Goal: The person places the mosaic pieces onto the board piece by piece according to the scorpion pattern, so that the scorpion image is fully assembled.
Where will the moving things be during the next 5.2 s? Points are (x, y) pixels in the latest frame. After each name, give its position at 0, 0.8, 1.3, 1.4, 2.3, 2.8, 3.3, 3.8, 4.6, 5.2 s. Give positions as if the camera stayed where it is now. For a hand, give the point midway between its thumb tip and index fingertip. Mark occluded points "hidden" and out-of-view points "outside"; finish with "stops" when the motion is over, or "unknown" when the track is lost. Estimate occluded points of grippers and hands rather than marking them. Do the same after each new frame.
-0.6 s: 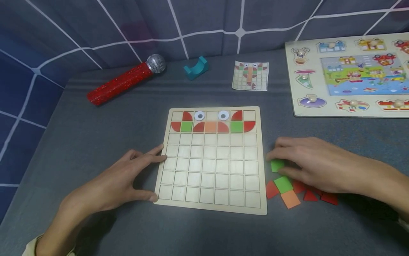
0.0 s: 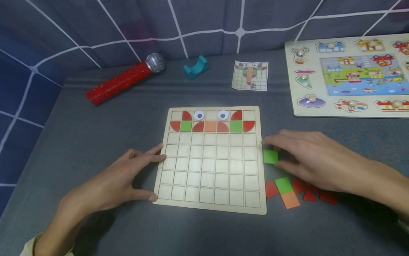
green square tile: (270, 156) (205, 135) (197, 136) stops
orange square tile: (290, 200) (290, 200) (290, 200) (290, 200) (290, 200) (290, 200) (290, 200) (290, 200) (290, 200) (284, 190)
right hand: (267, 158) (201, 135) (195, 135) (194, 135) (195, 141) (202, 139) (245, 168) (271, 194) (284, 206) (284, 196)

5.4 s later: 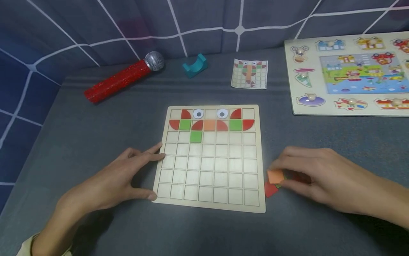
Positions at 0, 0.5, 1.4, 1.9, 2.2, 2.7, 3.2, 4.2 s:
orange square tile: (275, 176) (230, 149) (208, 137) stops
right hand: (274, 183) (230, 154) (206, 138) (206, 138) (208, 139) (233, 153) (270, 175) (291, 189)

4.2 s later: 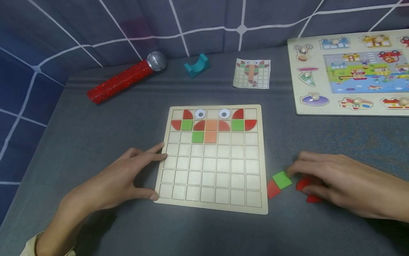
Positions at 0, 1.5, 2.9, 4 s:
green square tile: (282, 180) (282, 180) (225, 137) (224, 137)
right hand: (294, 190) (281, 185) (225, 138) (232, 139)

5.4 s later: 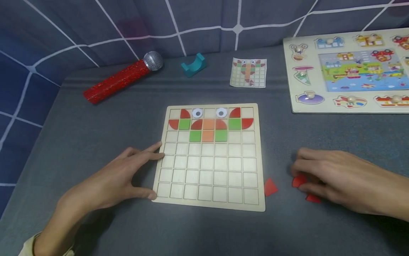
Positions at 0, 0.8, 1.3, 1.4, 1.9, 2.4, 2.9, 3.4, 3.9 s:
red quarter-circle tile: (299, 181) (267, 167) (245, 157) (242, 153) (221, 150) (201, 147) (194, 148) stops
right hand: (298, 188) (265, 175) (244, 164) (237, 160) (219, 156) (194, 151) (191, 152) (190, 150) (198, 153)

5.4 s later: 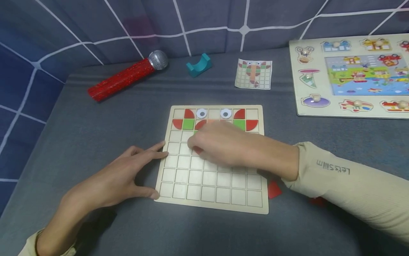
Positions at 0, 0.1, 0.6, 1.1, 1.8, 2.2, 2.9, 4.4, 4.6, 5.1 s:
orange square tile: hidden hidden hidden hidden hidden hidden (319, 177) (218, 150) (211, 149) (210, 150)
right hand: (199, 155) (198, 155) (198, 153) (198, 155) (249, 162) (285, 178) (315, 177) (216, 152) (208, 151) (208, 150)

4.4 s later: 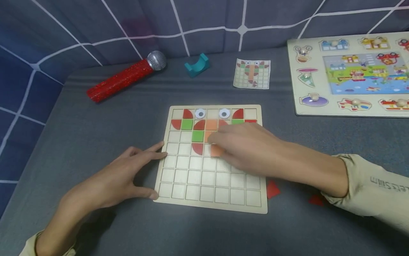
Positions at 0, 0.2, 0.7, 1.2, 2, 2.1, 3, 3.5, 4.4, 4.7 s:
red quarter-circle tile: (273, 190) (273, 190) (273, 190) (273, 190) (273, 190) (273, 190) (275, 190) (273, 175) (236, 157) (227, 149)
right hand: (214, 152) (207, 151) (206, 150) (207, 151) (252, 171) (258, 179) (268, 190) (265, 183) (231, 161) (224, 155)

